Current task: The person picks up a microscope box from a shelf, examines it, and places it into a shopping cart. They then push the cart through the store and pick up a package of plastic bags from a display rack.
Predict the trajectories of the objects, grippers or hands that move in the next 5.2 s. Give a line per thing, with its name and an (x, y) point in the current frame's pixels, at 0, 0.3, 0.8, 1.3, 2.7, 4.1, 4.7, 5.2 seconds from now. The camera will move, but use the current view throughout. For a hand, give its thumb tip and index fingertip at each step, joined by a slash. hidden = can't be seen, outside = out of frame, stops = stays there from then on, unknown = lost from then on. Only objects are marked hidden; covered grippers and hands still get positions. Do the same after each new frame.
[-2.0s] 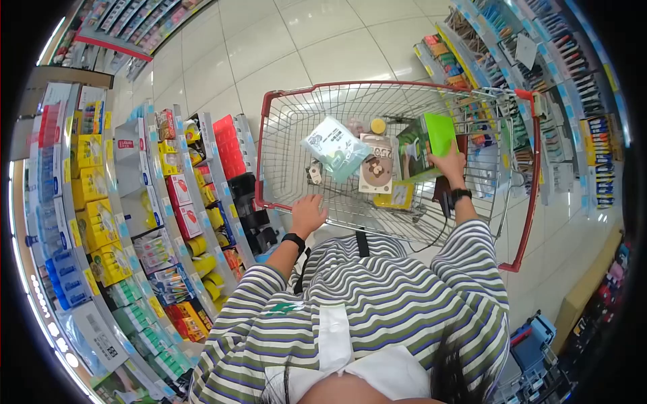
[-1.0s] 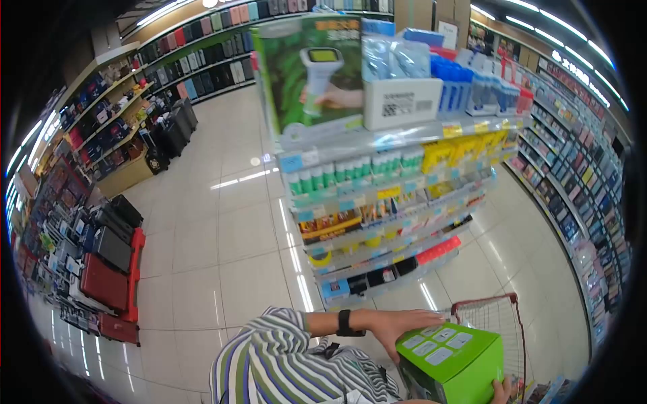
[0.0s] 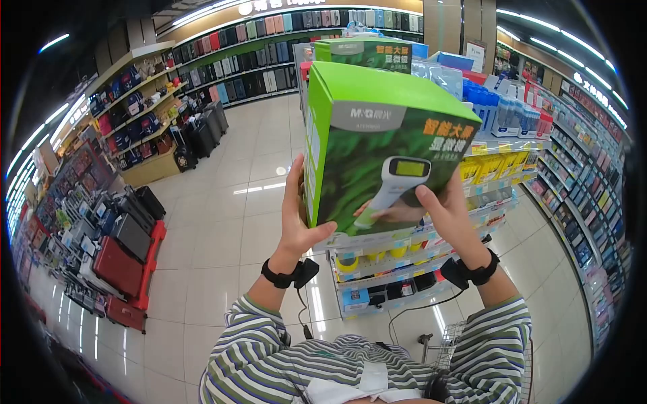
green microscope box: (384, 160) (401, 123) (386, 111) (383, 99) (368, 104) (364, 102) (367, 95) (367, 95)
left hand: (335, 223)/(302, 156) (367, 179)/(328, 127) (361, 155)/(328, 120) (356, 141)/(325, 106) (341, 115)/(316, 90) (332, 110)/(317, 94) (283, 255)/(277, 246) (292, 366)/(289, 367)
right hand: (421, 188)/(434, 149) (432, 150)/(438, 125) (425, 126)/(428, 104) (418, 117)/(425, 97) (392, 125)/(409, 93) (329, 355)/(335, 356) (315, 356)/(321, 359) (320, 363)/(329, 368)

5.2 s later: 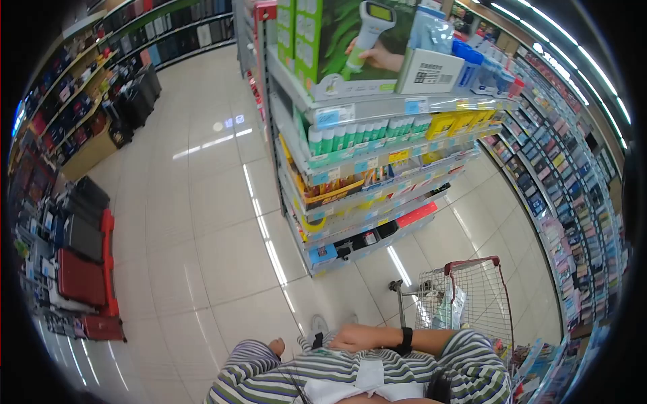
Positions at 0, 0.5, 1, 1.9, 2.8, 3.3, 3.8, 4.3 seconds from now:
wire shopping cart with red trim: (465, 313) (465, 313) (487, 387) outside (491, 397) (496, 400) (502, 391) (504, 385)
left hand: (281, 341)/(279, 342) (305, 293)/(302, 292) (357, 375)/(355, 370) outside/(435, 397) outside/(427, 399) (418, 396)/(410, 391) (430, 384)/(420, 378) (437, 375)/(426, 369)
right hand: (332, 347)/(340, 348) (455, 348)/(457, 346) outside outside outside outside (482, 403)/(488, 401) (486, 397)/(493, 394)

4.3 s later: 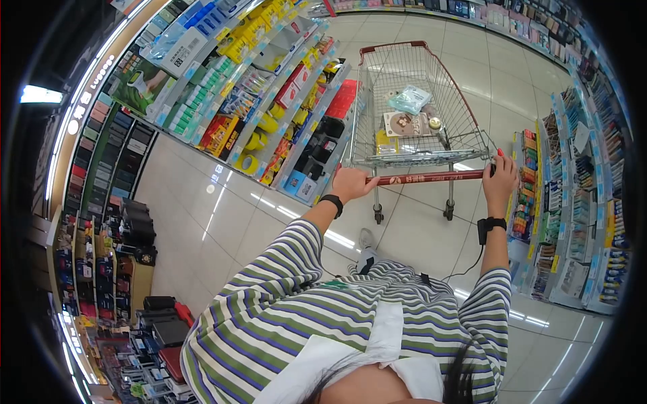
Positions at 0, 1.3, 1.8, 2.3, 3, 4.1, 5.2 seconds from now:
wire shopping cart with red trim: (414, 116) (413, 101) (423, 99) (434, 80) (429, 73) (465, 58) (442, 41)
left hand: (377, 179)/(363, 182) (335, 173)/(339, 164) (328, 142)/(332, 139) (367, 83)/(370, 71) (379, 80)/(383, 78) (406, 67)/(405, 67) (408, 58)/(408, 59)
right hand: (491, 167)/(497, 158) (468, 168)/(481, 151) (489, 171)/(495, 157) (491, 149)/(500, 143) (432, 118)/(438, 118) (461, 92)/(467, 95) (475, 79)/(483, 81)

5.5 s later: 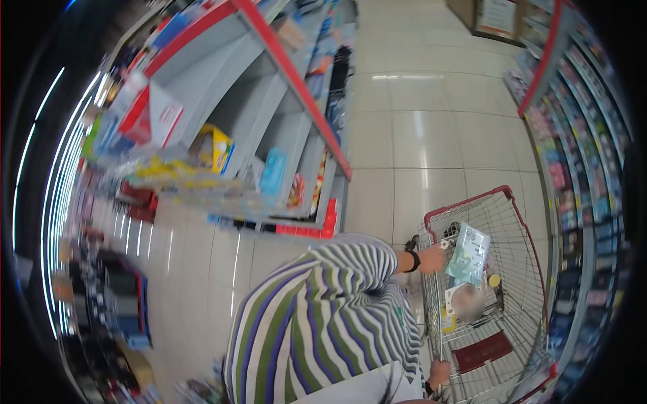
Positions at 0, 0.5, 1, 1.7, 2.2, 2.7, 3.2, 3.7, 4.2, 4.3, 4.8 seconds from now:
wire shopping cart with red trim: (483, 303) (480, 311) (483, 311) (499, 320) (500, 338) (496, 362) (490, 393) outside outside outside outside
left hand: (431, 269)/(431, 268) (427, 292)/(432, 280) (429, 301)/(428, 282) (435, 300)/(435, 279) (446, 289)/(451, 270) (468, 291)/(473, 277) (498, 316)/(508, 306) (508, 360)/(518, 350) (501, 401)/(512, 392) outside/(508, 401) outside
right hand: (438, 358)/(441, 364) (438, 360)/(436, 368) (439, 358)/(441, 364) (433, 369)/(434, 373) (438, 373)/(439, 377) (440, 383)/(439, 385) (450, 401)/(446, 403) outside outside outside outside

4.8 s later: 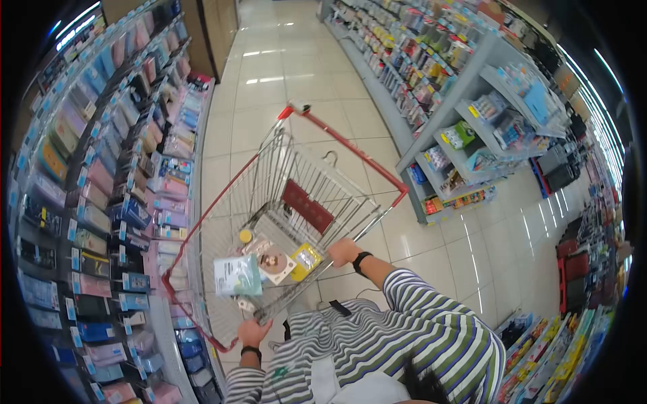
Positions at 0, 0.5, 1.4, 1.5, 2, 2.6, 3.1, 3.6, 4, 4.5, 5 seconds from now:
wire shopping cart with red trim: (275, 237) (273, 188) (278, 113) (278, 106) (282, 84) (285, 62) (287, 49) (286, 41) (285, 36) (283, 32) (281, 25)
left hand: (271, 322)/(258, 326) (258, 265)/(244, 273) (242, 168)/(233, 175) (242, 159)/(233, 165) (253, 123)/(244, 128) (267, 92)/(257, 98) (274, 72)/(265, 76) (272, 58)/(265, 61) (272, 51)/(264, 54) (269, 47)/(263, 50) (270, 35)/(264, 37)
right hand: (337, 262)/(337, 255) (330, 213)/(331, 208) (305, 130)/(306, 130) (304, 122)/(305, 121) (306, 94)/(308, 93) (309, 69)/(309, 69) (310, 55)/(312, 55) (304, 45)/(306, 45) (302, 40)/(303, 39) (298, 34)/(299, 34) (295, 27)/(296, 27)

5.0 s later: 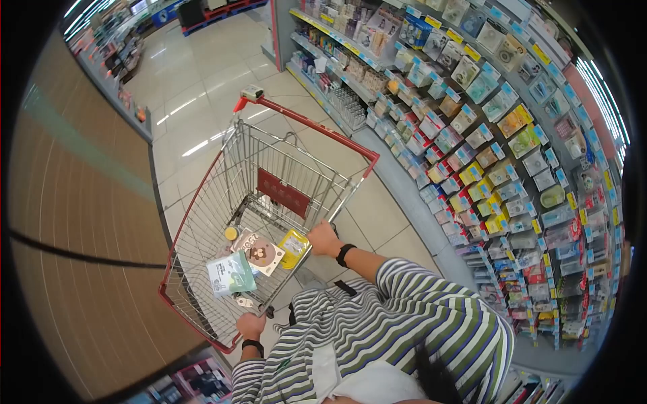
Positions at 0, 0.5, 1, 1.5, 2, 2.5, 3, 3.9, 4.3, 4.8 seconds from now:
wire shopping cart with red trim: (258, 227) (232, 177) (218, 128) (211, 89) (201, 65) (190, 51) (184, 42) (179, 32) (182, 26) (183, 25)
left hand: (265, 312)/(255, 320) (231, 247)/(222, 256) (209, 192)/(201, 201) (200, 137)/(190, 147) (188, 99)/(180, 106) (185, 72)/(178, 81) (181, 58)/(175, 66) (175, 43)/(170, 49) (173, 40)/(169, 44) (168, 43)/(164, 46)
right hand: (317, 246)/(317, 242) (275, 187)/(277, 185) (253, 138)/(255, 135) (244, 92)/(246, 92) (230, 68)/(232, 68) (219, 49)/(220, 49) (212, 38)/(213, 38) (202, 29)/(204, 28) (200, 25)/(202, 25) (194, 24)/(196, 24)

